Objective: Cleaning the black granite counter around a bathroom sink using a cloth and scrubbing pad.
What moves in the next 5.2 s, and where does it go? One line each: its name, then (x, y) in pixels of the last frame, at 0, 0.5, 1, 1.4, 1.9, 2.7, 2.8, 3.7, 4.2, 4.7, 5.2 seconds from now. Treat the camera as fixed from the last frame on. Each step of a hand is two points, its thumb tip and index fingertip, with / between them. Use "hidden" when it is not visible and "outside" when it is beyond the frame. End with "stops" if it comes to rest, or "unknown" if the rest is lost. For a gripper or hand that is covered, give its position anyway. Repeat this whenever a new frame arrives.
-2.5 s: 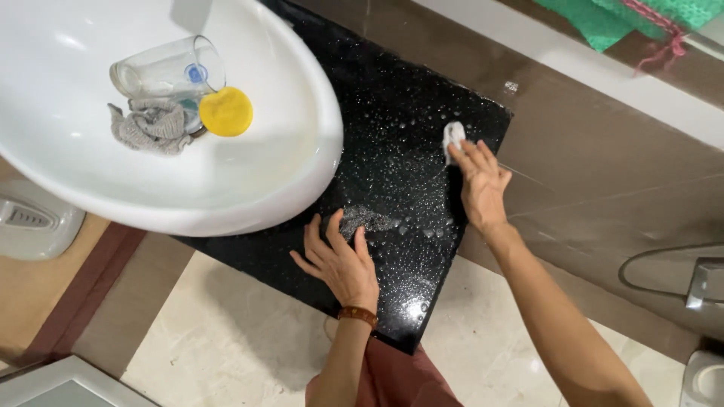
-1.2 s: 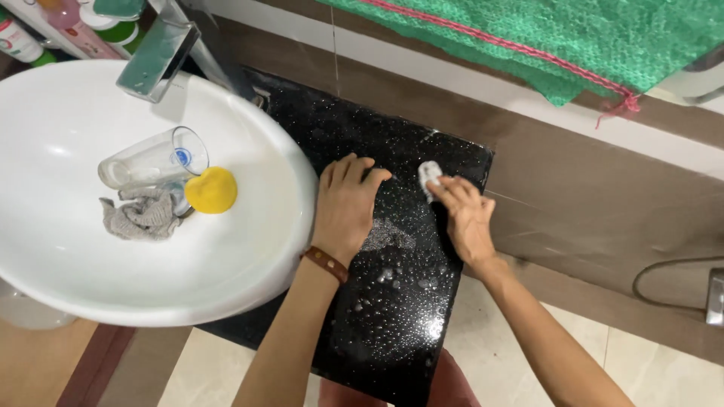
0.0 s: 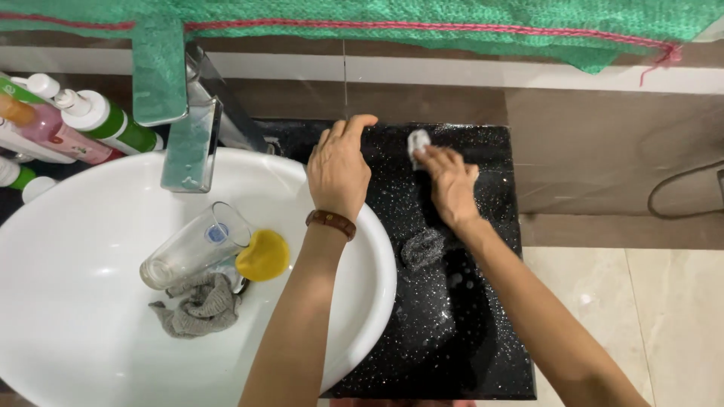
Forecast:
small white cloth: (419, 146) (401, 160) (395, 175) (425, 168) (387, 154) (407, 152) (396, 133) (331, 150) (307, 158) (294, 159) (330, 179)
left hand: (351, 149)/(367, 118) (349, 162)/(366, 135) (344, 159)/(362, 138) (343, 162)/(359, 139) (345, 156)/(360, 133) (323, 145)/(342, 101) (300, 140)/(316, 90) (261, 117)/(268, 72) (252, 124)/(242, 64) (246, 128)/(225, 63) (249, 122)/(242, 70)
right hand: (451, 175)/(425, 148) (436, 187)/(411, 160) (421, 197)/(395, 175) (443, 174)/(448, 143) (404, 171)/(402, 160) (412, 170)/(414, 151) (401, 157)/(402, 135) (360, 155)/(348, 141) (333, 164)/(311, 146) (306, 177)/(286, 163) (341, 199)/(326, 186)

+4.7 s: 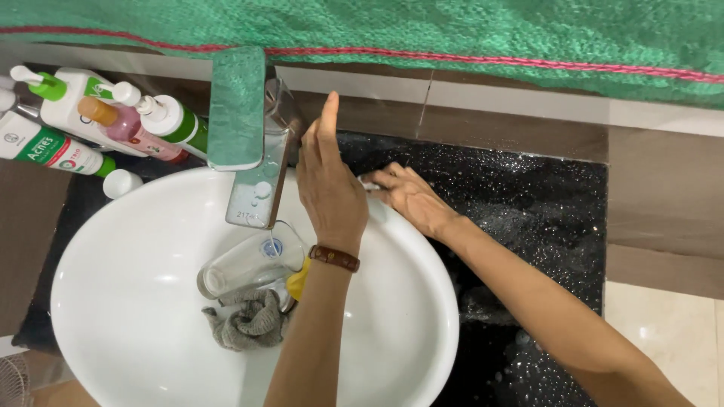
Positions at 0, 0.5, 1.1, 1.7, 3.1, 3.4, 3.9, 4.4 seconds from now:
small white cloth: (370, 184) (405, 208) (422, 165) (368, 161) (499, 206) (651, 160) (693, 136) outside
left hand: (336, 160)/(330, 98) (340, 154)/(343, 104) (334, 157)/(334, 99) (337, 155)/(335, 99) (360, 160)/(366, 109) (481, 193)/(487, 166) (482, 202)/(479, 169) (483, 203)/(474, 173)
right hand: (381, 204)/(361, 187) (416, 229)/(401, 214) (442, 178)/(428, 166) (379, 180)/(373, 153) (512, 218)/(503, 203) (657, 164)/(686, 158) (702, 124)/outside outside

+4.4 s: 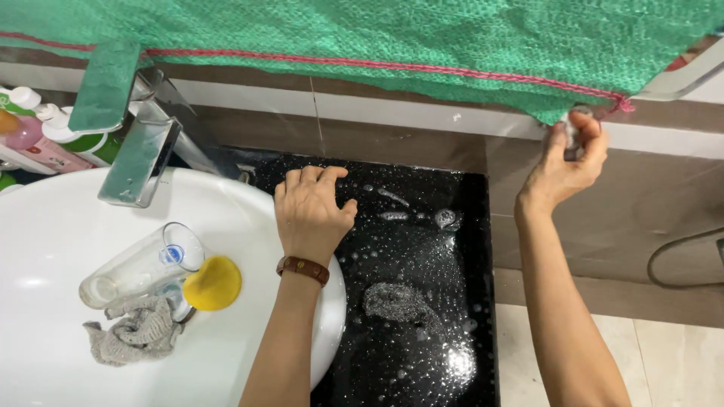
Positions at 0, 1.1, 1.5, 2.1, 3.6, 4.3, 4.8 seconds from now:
small white cloth: (574, 135) (401, 144) (395, 130) (395, 138) (337, 104) (282, 116) (281, 110)
left hand: (350, 201)/(340, 173) (340, 201)/(334, 171) (340, 205)/(332, 175) (336, 204)/(329, 176) (306, 178)/(306, 173) (288, 175)/(282, 157) (283, 173)/(278, 155)
right hand: (558, 125)/(573, 119) (409, 148)/(406, 146) (407, 143)/(399, 132) (416, 162)/(395, 135) (356, 129)/(339, 95) (309, 142)/(286, 112) (316, 139)/(285, 105)

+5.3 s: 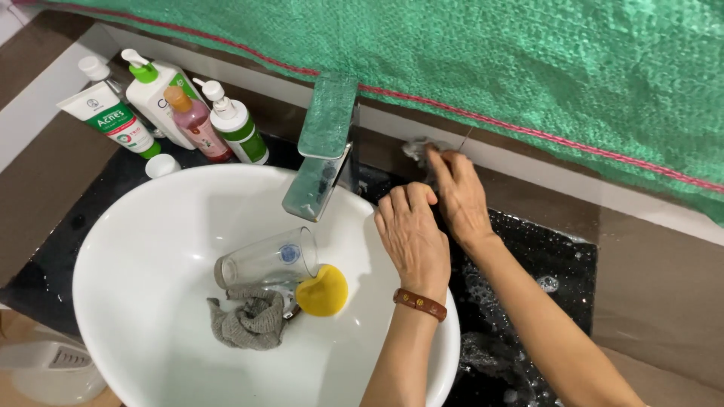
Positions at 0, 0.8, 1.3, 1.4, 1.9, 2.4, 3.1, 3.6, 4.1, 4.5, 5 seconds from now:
small white cloth: (421, 151) (390, 127) (400, 122) (393, 131) (393, 124) (389, 144) (430, 153) (462, 163) (499, 167) (509, 191) (580, 208)
left hand: (423, 211)/(429, 198) (410, 209)/(409, 197) (411, 207)/(410, 196) (410, 204)/(410, 194) (410, 204)/(409, 195) (409, 195)/(405, 191) (408, 208)/(407, 198) (412, 216)/(411, 199) (412, 217)/(416, 201) (412, 217)/(420, 201) (437, 218)/(453, 205)
right hand: (442, 181)/(431, 148) (399, 145)/(397, 127) (413, 149)/(404, 114) (412, 161)/(401, 128) (408, 155)/(396, 118) (398, 180)/(395, 140) (445, 176)/(441, 138) (477, 186)/(478, 156) (518, 188)/(518, 156) (515, 205)/(515, 183) (583, 214)/(588, 198)

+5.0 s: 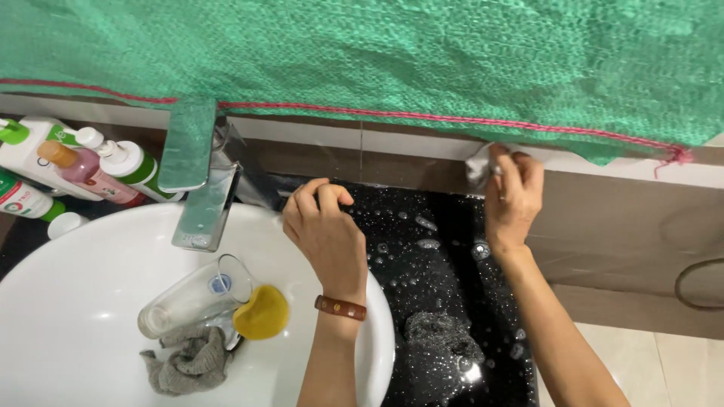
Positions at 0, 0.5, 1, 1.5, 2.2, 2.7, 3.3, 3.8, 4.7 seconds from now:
small white cloth: (482, 166) (520, 171) (571, 176) (595, 175) (469, 196) (441, 191) (434, 199) (419, 216) (557, 192)
left hand: (336, 212)/(344, 197) (411, 222)/(420, 203) (417, 217)/(425, 202) (416, 217)/(422, 201) (408, 214)/(414, 196) (347, 216)/(352, 196) (347, 220)/(348, 198) (347, 212)/(355, 198) (352, 213)/(362, 199)
right hand: (488, 171)/(485, 156) (529, 183)/(533, 158) (579, 186)/(597, 164) (595, 180)/(614, 174) (480, 203)/(481, 196) (452, 199)/(450, 190) (451, 206)/(453, 196) (423, 222)/(430, 197) (551, 185)/(566, 187)

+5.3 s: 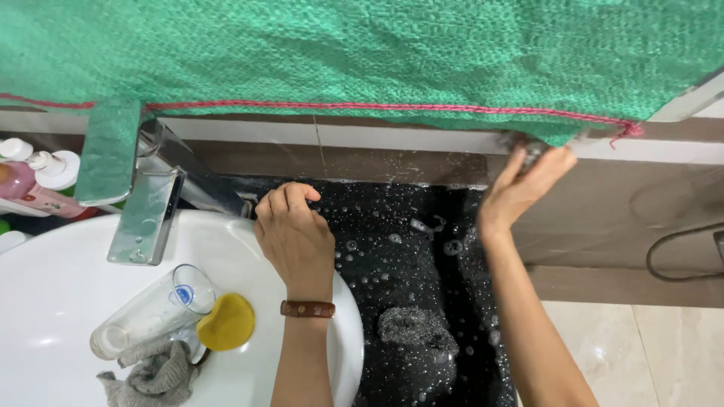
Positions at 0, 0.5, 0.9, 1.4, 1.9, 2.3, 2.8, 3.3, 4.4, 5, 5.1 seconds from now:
small white cloth: (532, 148) (411, 141) (395, 139) (399, 138) (361, 144) (331, 138) (301, 148) (284, 156) (253, 180) (440, 194) (407, 214)
left hand: (308, 210)/(312, 194) (303, 209)/(306, 194) (308, 213)/(299, 195) (305, 216)/(298, 197) (293, 211)/(292, 197) (289, 216)/(280, 193) (251, 225)/(226, 198) (242, 228)/(219, 203) (253, 210)/(219, 205) (266, 224)/(259, 194) (271, 227)/(269, 195)
right hand: (524, 148)/(552, 133) (421, 158)/(419, 127) (403, 146)/(407, 119) (400, 146)/(401, 117) (373, 165)/(353, 138) (351, 163)/(325, 137) (329, 172)/(298, 148) (310, 179)/(277, 154) (271, 213)/(257, 187) (445, 215)/(437, 192) (411, 240)/(406, 221)

